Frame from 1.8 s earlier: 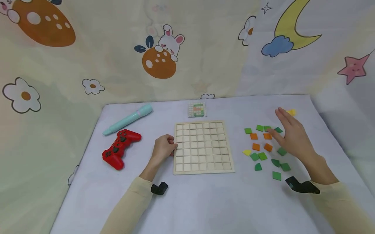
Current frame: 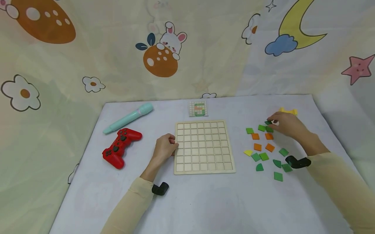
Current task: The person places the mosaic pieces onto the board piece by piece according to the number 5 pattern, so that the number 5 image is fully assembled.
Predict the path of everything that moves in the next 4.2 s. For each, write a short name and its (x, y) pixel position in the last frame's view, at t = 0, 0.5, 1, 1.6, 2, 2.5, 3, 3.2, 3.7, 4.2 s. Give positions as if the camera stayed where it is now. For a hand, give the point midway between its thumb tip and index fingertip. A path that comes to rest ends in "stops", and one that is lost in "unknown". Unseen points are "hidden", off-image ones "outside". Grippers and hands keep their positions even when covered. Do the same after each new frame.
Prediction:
dark green quarter-circle tile: (268, 123) (220, 126) (199, 131) (194, 132) stops
right hand: (271, 125) (222, 128) (200, 132) (195, 134) (195, 134) (193, 132) (194, 133) (194, 132) (194, 131) (213, 129)

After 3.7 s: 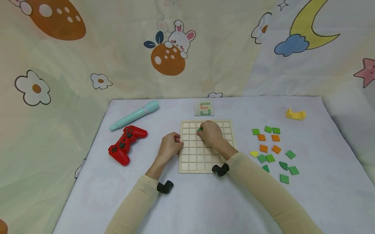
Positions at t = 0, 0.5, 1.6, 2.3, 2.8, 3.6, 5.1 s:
light green square tile: (268, 129) (268, 129) (268, 129) (268, 128) (255, 125) (212, 128) (207, 130)
right hand: (200, 131) (219, 129) (272, 130) (271, 130) (257, 125) (213, 128) (208, 131)

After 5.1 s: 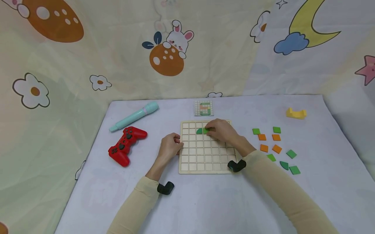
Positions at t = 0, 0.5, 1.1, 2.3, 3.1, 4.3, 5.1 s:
light green square tile: (277, 130) (277, 130) (277, 130) (269, 125) (224, 125) (213, 131) (213, 130)
right hand: (208, 131) (238, 125) (282, 130) (273, 126) (226, 126) (215, 131) (217, 130)

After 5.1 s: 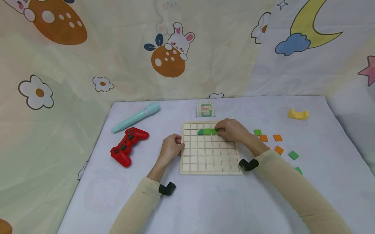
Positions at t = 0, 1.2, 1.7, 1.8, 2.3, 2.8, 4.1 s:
light green square tile: (258, 132) (257, 132) (257, 132) (257, 132) (244, 128) (226, 129) (221, 131)
right hand: (218, 131) (260, 131) (259, 133) (258, 133) (247, 128) (227, 129) (222, 131)

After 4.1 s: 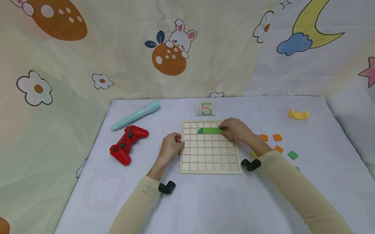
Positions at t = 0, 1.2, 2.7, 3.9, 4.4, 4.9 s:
orange square tile: (277, 137) (277, 137) (276, 136) (209, 137) (201, 138) (201, 137)
right hand: (222, 131) (277, 141) (277, 136) (209, 137) (201, 138) (201, 138)

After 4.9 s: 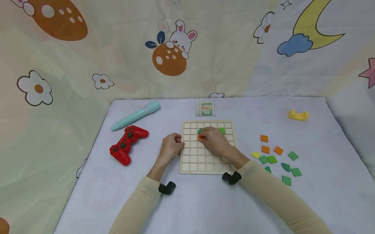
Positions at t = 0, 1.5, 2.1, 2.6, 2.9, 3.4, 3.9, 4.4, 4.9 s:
orange square tile: (264, 138) hidden (264, 137) (263, 136) (243, 134) (213, 136) (200, 143) stops
right hand: (200, 139) (252, 130) (266, 139) (262, 137) (245, 134) (213, 138) (200, 145) (200, 146) (224, 138)

